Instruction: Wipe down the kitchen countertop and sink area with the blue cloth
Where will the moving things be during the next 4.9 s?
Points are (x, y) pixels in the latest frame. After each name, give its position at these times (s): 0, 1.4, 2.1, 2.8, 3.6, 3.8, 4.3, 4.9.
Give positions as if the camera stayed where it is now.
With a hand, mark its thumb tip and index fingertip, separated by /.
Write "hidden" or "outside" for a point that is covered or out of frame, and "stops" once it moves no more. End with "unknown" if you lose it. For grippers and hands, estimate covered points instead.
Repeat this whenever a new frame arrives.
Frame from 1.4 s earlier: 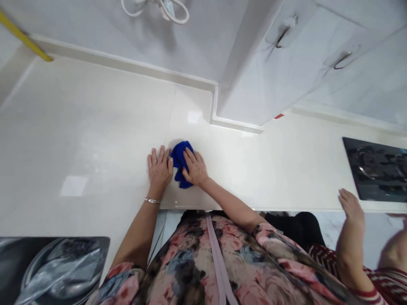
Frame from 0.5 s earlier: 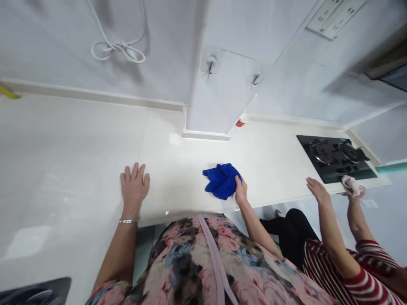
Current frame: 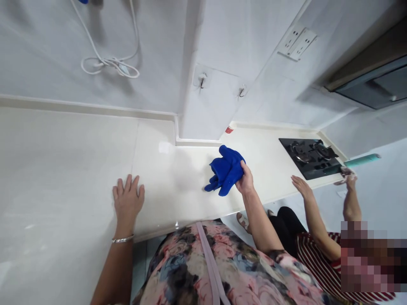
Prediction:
blue cloth: (226, 170) (213, 200) (212, 165) (203, 174) (200, 175) stops
left hand: (142, 187)/(137, 177) (208, 194)/(213, 180) (195, 145)/(198, 141) (190, 173)/(191, 171) (199, 177)/(195, 163) (198, 175)/(195, 163) stops
right hand: (240, 160)/(230, 159) (218, 198)/(214, 192) (235, 158)/(226, 150) (222, 174)/(217, 172) (205, 173)/(202, 170) (205, 173)/(202, 169) (203, 171)/(201, 171) (212, 166)/(209, 170)

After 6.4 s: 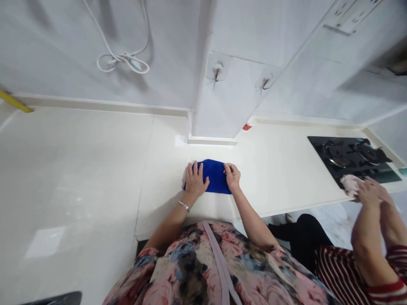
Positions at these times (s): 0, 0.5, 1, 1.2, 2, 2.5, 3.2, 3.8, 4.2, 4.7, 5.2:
blue cloth: (210, 176) (213, 174) (214, 174) (214, 174) (214, 175) (214, 177) (214, 182) (215, 167) (210, 181) stops
left hand: (206, 177)/(202, 163) (207, 175)/(202, 163) (209, 175)/(203, 162) (209, 175)/(203, 162) (201, 171)/(198, 162) (199, 172)/(199, 164) (192, 186)/(198, 184) (185, 181)/(192, 179) (180, 204)/(186, 200) (186, 200)/(184, 196) (194, 197)/(189, 187)
right hand: (227, 164)/(224, 167) (274, 215)/(272, 221) unknown

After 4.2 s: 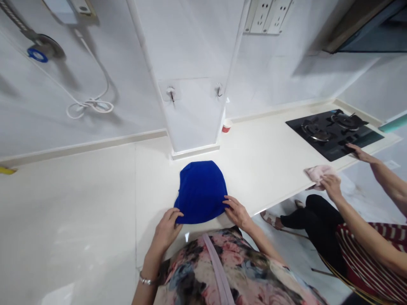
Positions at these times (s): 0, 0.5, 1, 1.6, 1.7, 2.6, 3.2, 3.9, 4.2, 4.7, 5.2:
blue cloth: (202, 192) (202, 194) (203, 193) (210, 200) (209, 200) (204, 197) (202, 199) (204, 203) stops
left hand: (178, 224)/(183, 218) (182, 218)/(180, 214) (187, 213)/(183, 204) (172, 184)/(173, 176) (173, 183)/(172, 176) (173, 177)/(172, 170) (176, 191)/(176, 186) (180, 209)/(176, 199) (184, 208)/(181, 198) (184, 208)/(181, 198) (184, 208)/(178, 206)
right hand: (227, 209)/(222, 205) (229, 207)/(229, 207) (229, 204)/(230, 207) (252, 180)/(252, 179) (249, 180)/(249, 179) (240, 172)/(241, 173) (233, 187)/(233, 188) (231, 190)/(230, 185) (226, 190)/(223, 186) (229, 189)/(228, 192) (223, 195)/(222, 192)

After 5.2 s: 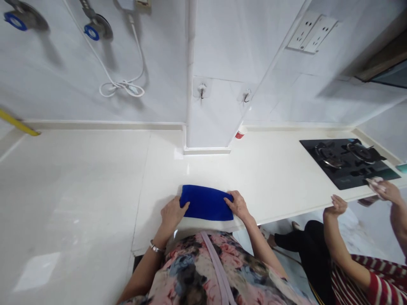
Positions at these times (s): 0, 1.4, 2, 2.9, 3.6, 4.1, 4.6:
blue cloth: (207, 202) (197, 203) (257, 179) (212, 183) (268, 170) (239, 161) (241, 162)
left hand: (186, 202)/(180, 199) (180, 181)/(179, 175) (168, 159)/(159, 153) unknown
right hand: (226, 198)/(225, 195) (202, 195)/(203, 181) (252, 173)/(255, 170) (204, 184)/(207, 173) (264, 164)/(272, 164) (233, 159)/(232, 153) (237, 158)/(238, 154)

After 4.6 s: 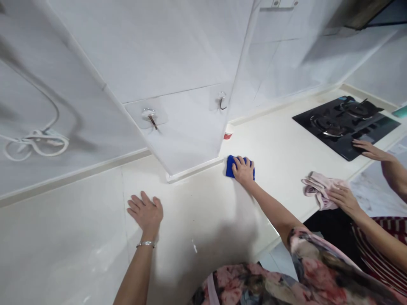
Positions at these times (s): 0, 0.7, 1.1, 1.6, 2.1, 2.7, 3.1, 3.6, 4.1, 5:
blue cloth: (240, 168) (234, 168) (229, 215) (200, 238) (156, 195) (152, 164) (148, 188) (167, 271) (234, 264) (235, 265)
left hand: (154, 197)/(141, 193) (155, 198)/(141, 193) (154, 204)/(145, 196) (92, 256)/(72, 258) (92, 257)/(72, 258) (92, 258)/(72, 259) (90, 258)/(71, 259) (93, 255)/(71, 256) outside outside
right hand: (233, 165)/(233, 158) (228, 167)/(230, 158) (222, 217)/(218, 201) (196, 246)/(184, 231) (150, 201)/(145, 191) (144, 162)/(149, 159) (140, 194)/(142, 181) (164, 290)/(152, 270) (234, 277)/(220, 262) (228, 274)/(216, 255)

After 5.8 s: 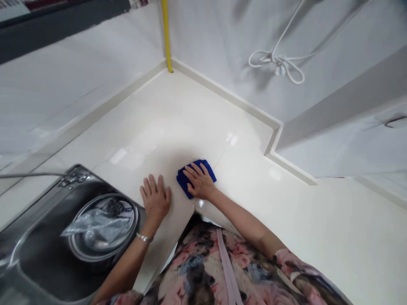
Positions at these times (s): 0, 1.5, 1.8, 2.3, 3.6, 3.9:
blue cloth: (196, 178) (196, 112) (172, 152) (219, 153) (170, 89) (141, 105)
left hand: (167, 188)/(160, 175) (165, 194)/(160, 176) (164, 191)/(159, 176) (136, 174)/(131, 166) unknown
right hand: (188, 184)/(183, 171) (187, 114)/(190, 104) (164, 159)/(158, 146) (214, 157)/(210, 147) (159, 88)/(164, 82) (125, 106)/(128, 95)

